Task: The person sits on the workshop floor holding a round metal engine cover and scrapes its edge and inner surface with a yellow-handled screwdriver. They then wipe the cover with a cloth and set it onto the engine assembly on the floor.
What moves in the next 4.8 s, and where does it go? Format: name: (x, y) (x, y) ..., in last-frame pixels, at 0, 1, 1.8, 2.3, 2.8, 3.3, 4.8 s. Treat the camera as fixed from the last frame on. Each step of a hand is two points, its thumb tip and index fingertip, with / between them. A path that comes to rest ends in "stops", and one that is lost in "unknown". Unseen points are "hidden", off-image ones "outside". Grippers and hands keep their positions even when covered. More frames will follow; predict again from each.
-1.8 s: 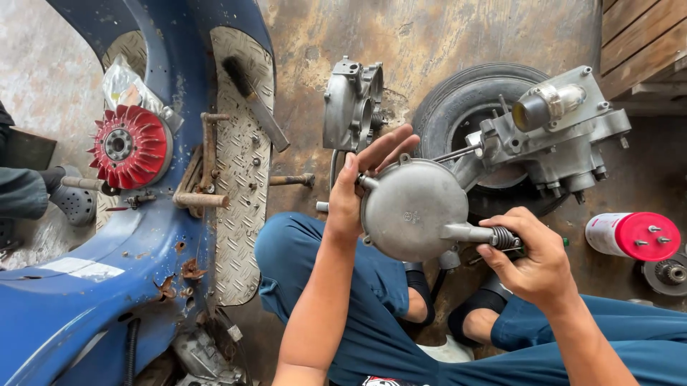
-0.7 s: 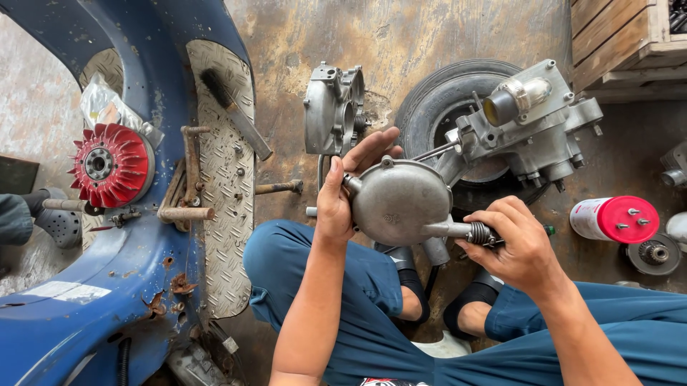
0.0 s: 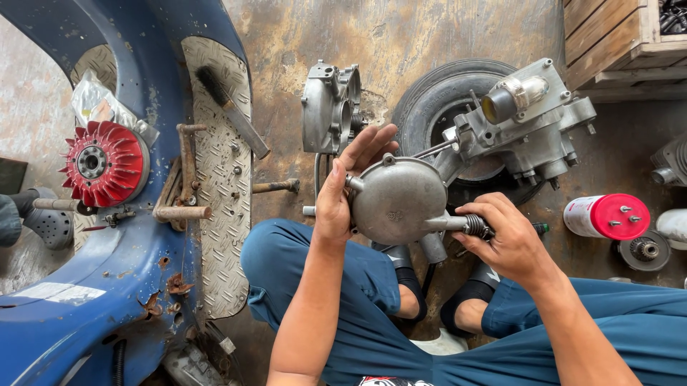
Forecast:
round metal engine cover with lever: (398, 199) (397, 195) (399, 196) (397, 189) (399, 185) (427, 186) (408, 166)
left hand: (334, 164)/(373, 128) (329, 153)/(369, 127) (336, 153)/(367, 135) (355, 161)/(358, 127) (357, 173)/(365, 142) (351, 168)/(384, 132) (357, 163)/(400, 132)
right hand: (457, 233)/(460, 209) (456, 228)/(463, 205) (456, 233)/(463, 208) (451, 223)/(453, 212) (474, 229)/(537, 177) (596, 209)/(539, 169) (471, 225)/(448, 224)

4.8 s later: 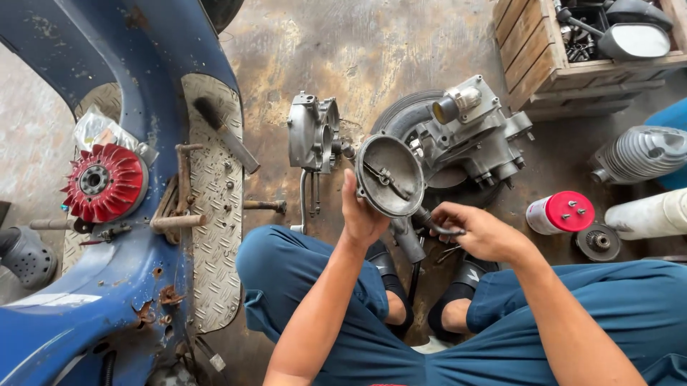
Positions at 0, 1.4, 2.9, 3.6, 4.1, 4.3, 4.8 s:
round metal engine cover with lever: (390, 176) (399, 188) (421, 220) stops
yellow-handled screwdriver: hidden (470, 224) (574, 218) (563, 218) (547, 229) (550, 231) (578, 223)
left hand: (344, 174)/(380, 147) (354, 167)/(397, 151) (380, 191)/(436, 181) (381, 194)/(426, 187) (382, 192)/(437, 184) (383, 198)/(440, 183) (386, 202)/(440, 190)
right hand: (452, 227)/(431, 228) (464, 242)/(467, 247) (526, 204)/(526, 173) (505, 196)/(516, 180) (485, 210)/(494, 193) (492, 203)/(491, 197) (509, 218)/(507, 211)

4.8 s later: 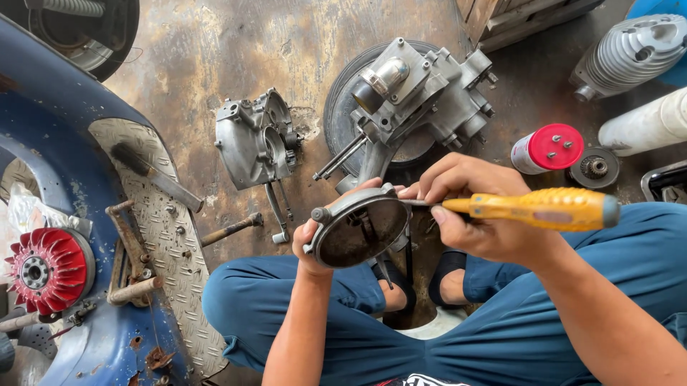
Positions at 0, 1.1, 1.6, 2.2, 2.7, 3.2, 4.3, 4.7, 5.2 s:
yellow-handled screwdriver: (515, 207) (480, 225) (482, 228) (475, 249) (476, 251) (477, 251) (484, 248) (487, 245) (481, 250)
left hand: (310, 223)/(376, 182) (308, 244)/(377, 179) (308, 247)/(377, 175) (317, 250)/(377, 179) (315, 256)/(374, 181) (317, 260)/(375, 183) stops
right hand: (440, 215)/(434, 210) (410, 199)/(412, 196) (410, 203)/(415, 203) (411, 215)/(413, 211) (413, 217)/(413, 215) (417, 217)/(415, 218) (419, 218)/(416, 214) stops

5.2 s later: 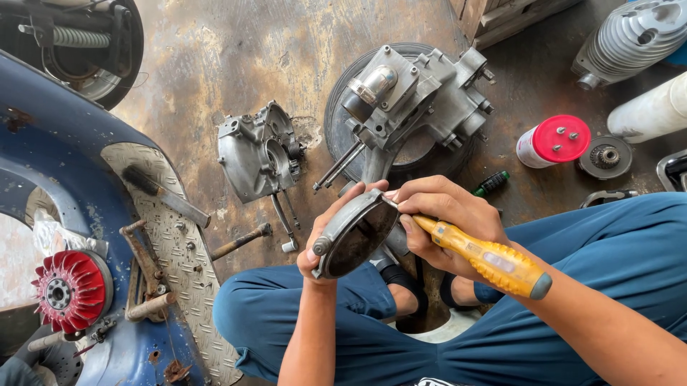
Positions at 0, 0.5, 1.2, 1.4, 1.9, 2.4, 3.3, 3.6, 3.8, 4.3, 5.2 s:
yellow-handled screwdriver: (469, 246) (469, 240) (461, 250) (469, 224) (467, 225) (470, 224) (470, 234) (469, 237) (465, 241) (467, 244) (468, 230)
right hand: (405, 217)/(401, 211) (403, 212)/(402, 207) (402, 213)/(399, 211) (405, 202)/(400, 201) (403, 205)/(398, 199) (403, 208)/(400, 202) (405, 211)/(401, 205) (402, 211)/(398, 205) (401, 213)/(399, 205) (401, 215)/(396, 206) (405, 209)/(404, 205)

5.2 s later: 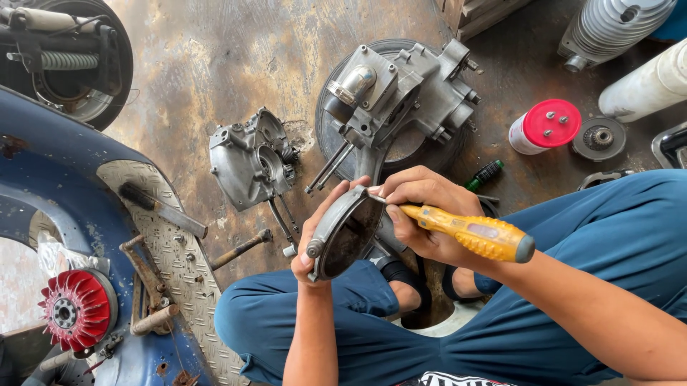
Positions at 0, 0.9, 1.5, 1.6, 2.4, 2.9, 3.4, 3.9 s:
round metal engine cover with lever: (346, 234) (352, 238) (359, 235) (360, 237) (362, 237) (360, 237) (359, 235) (363, 239)
yellow-handled screwdriver: (453, 224) (465, 204) (456, 191) (455, 170) (465, 144) (456, 139) (468, 162) (450, 135)
left hand: (313, 266)/(347, 180) (305, 264)/(358, 183) (309, 252)/(362, 185) (313, 255)/(363, 186) (311, 257)/(367, 185) (309, 258)/(365, 187) (307, 252)/(362, 184) (315, 254)/(370, 187)
right hand: (389, 207)/(388, 203) (396, 205)/(401, 201) (393, 196)/(401, 196) (396, 186)/(401, 192) (409, 174)/(411, 180) (399, 172)/(401, 177) (400, 179)/(403, 180) (401, 175)/(404, 185)

